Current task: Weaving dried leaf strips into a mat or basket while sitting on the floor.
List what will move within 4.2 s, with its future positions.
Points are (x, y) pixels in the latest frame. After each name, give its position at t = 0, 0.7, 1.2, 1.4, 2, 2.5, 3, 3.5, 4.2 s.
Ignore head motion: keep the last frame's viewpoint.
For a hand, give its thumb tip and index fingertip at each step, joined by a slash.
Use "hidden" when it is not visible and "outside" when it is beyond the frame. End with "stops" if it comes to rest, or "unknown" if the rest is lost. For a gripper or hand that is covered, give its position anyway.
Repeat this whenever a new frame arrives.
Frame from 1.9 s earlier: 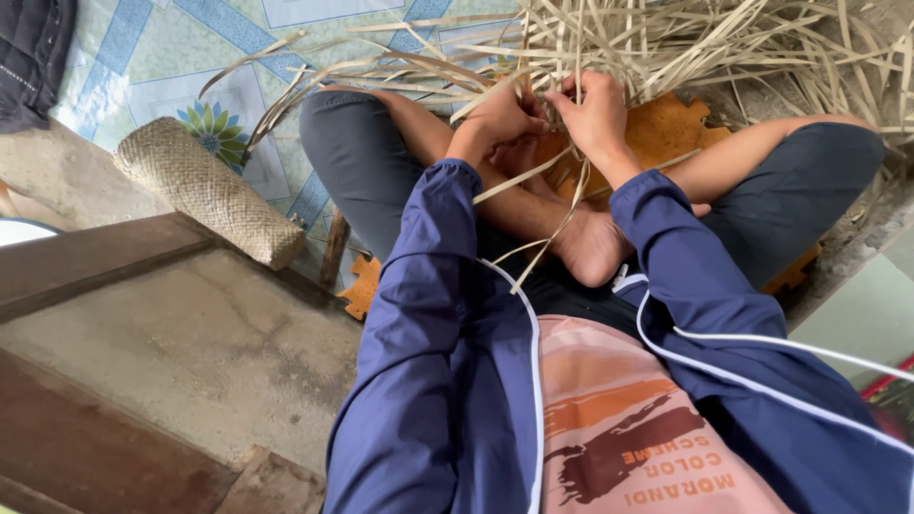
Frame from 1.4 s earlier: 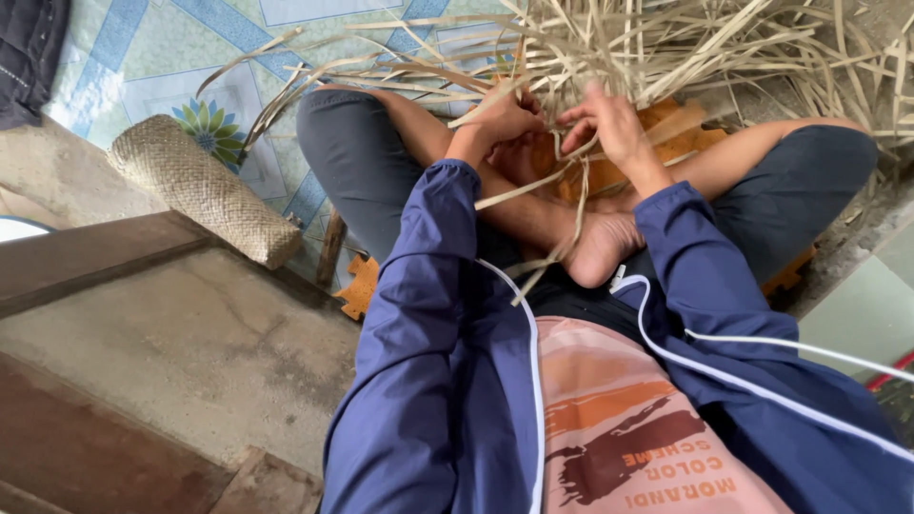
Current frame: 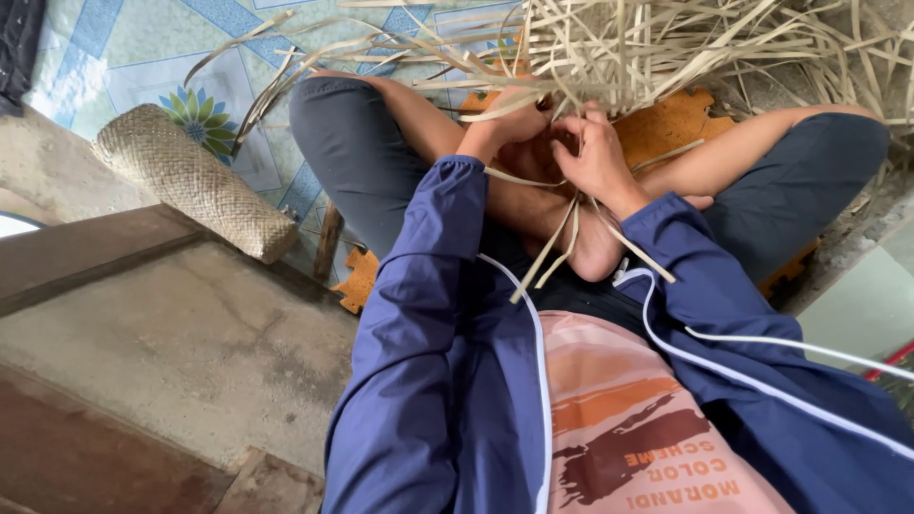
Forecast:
right hand: (558, 147)/(553, 134) (566, 154)/(567, 128) (567, 113)/(571, 107) (569, 106)/(577, 81) (576, 104)/(581, 59) (576, 125)/(549, 103) (573, 139)/(580, 104) (579, 114)/(578, 106) (587, 110)/(586, 124)

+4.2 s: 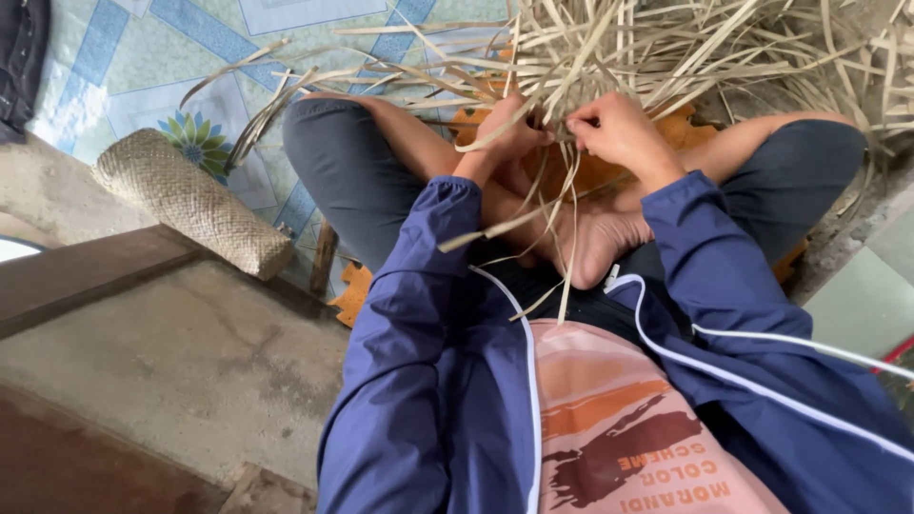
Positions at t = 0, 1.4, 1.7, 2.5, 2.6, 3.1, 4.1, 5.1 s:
left hand: (546, 139)/(537, 128) (549, 125)/(539, 127) (562, 128)/(541, 133) (573, 136)/(553, 131) (567, 131)/(559, 127) (566, 134)/(548, 132) (558, 124)/(553, 123) (559, 129)/(541, 121)
right hand: (575, 126)/(576, 139) (578, 242)/(557, 199) (618, 136)/(608, 132) (569, 119)/(570, 114) (575, 114)/(579, 113) (576, 114)/(581, 111) (563, 166)/(560, 157) (571, 150)/(579, 142)

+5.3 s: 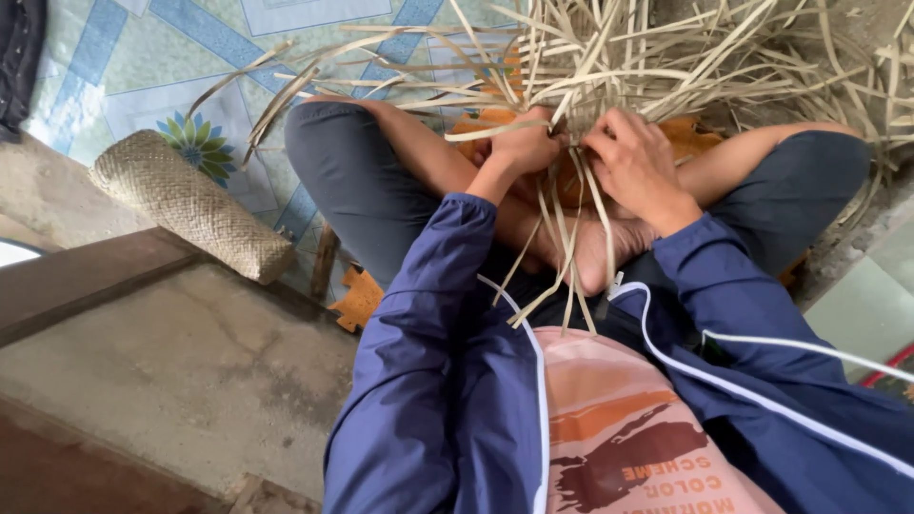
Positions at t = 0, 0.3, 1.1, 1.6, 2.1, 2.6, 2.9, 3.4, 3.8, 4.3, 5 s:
left hand: (566, 139)/(553, 129) (565, 141)/(548, 132) (570, 137)/(555, 130) (564, 132)/(545, 124) (564, 135)/(541, 126) (570, 135)/(547, 129) (569, 138)/(547, 127) (573, 134)/(544, 128) (571, 136)/(546, 132) (575, 139)/(544, 137) (538, 147)/(528, 139)
right hand: (591, 162)/(588, 147) (583, 156)/(580, 153) (591, 116)/(594, 106) (583, 141)/(593, 99) (580, 151)/(586, 118) (673, 360)/(634, 364) (598, 157)/(592, 135) (579, 121)/(584, 110) (561, 173)/(570, 163) (584, 132)/(593, 119) (550, 145)/(538, 146)

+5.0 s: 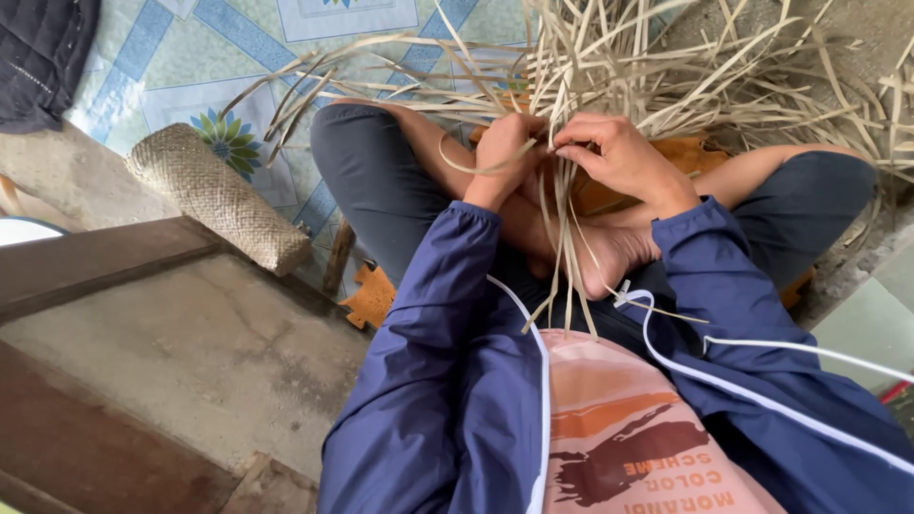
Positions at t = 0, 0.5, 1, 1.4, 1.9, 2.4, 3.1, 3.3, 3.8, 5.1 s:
left hand: (551, 150)/(542, 142) (553, 136)/(538, 135) (543, 152)/(537, 146) (553, 139)/(548, 128) (548, 131)/(555, 121) (553, 135)/(556, 134) (547, 122)/(550, 118) (548, 124)/(548, 123) (551, 133)/(554, 131) (551, 136)/(553, 121)
right hand: (564, 147)/(552, 147) (565, 132)/(559, 128) (563, 128)/(559, 120) (551, 133)/(540, 131) (542, 121)/(530, 117) (686, 81)/(705, 64) (629, 126)/(639, 97) (601, 148)/(612, 114) (602, 135)/(608, 124) (601, 117)/(614, 112)

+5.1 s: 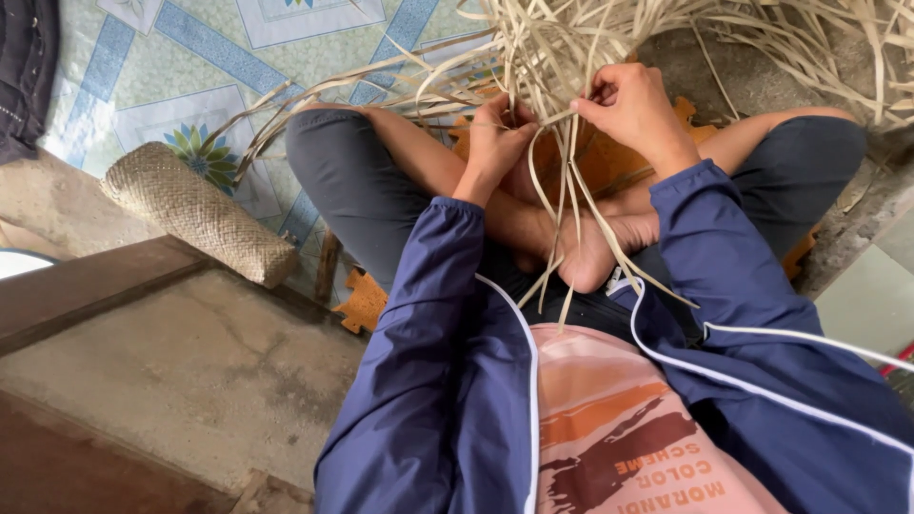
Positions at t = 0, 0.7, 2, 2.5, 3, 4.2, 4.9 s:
right hand: (580, 103)/(593, 97) (554, 106)/(559, 104) (556, 137)/(545, 134) (551, 132)/(540, 135) (555, 126)/(547, 120) (553, 128)/(546, 123) (551, 122)/(553, 114)

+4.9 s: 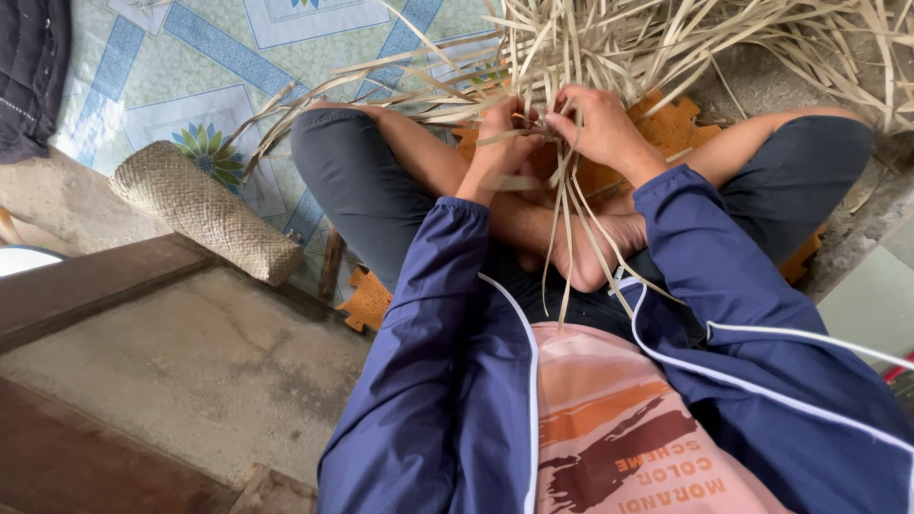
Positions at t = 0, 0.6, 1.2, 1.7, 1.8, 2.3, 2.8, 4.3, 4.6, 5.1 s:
left hand: (535, 139)/(533, 120) (537, 135)/(535, 126) (524, 137)/(532, 124) (498, 89)/(501, 86) (469, 76)/(483, 74) (534, 138)/(532, 114) (538, 135)/(541, 121) (535, 129)/(529, 111) (532, 136)/(538, 125) (536, 140)/(539, 132)

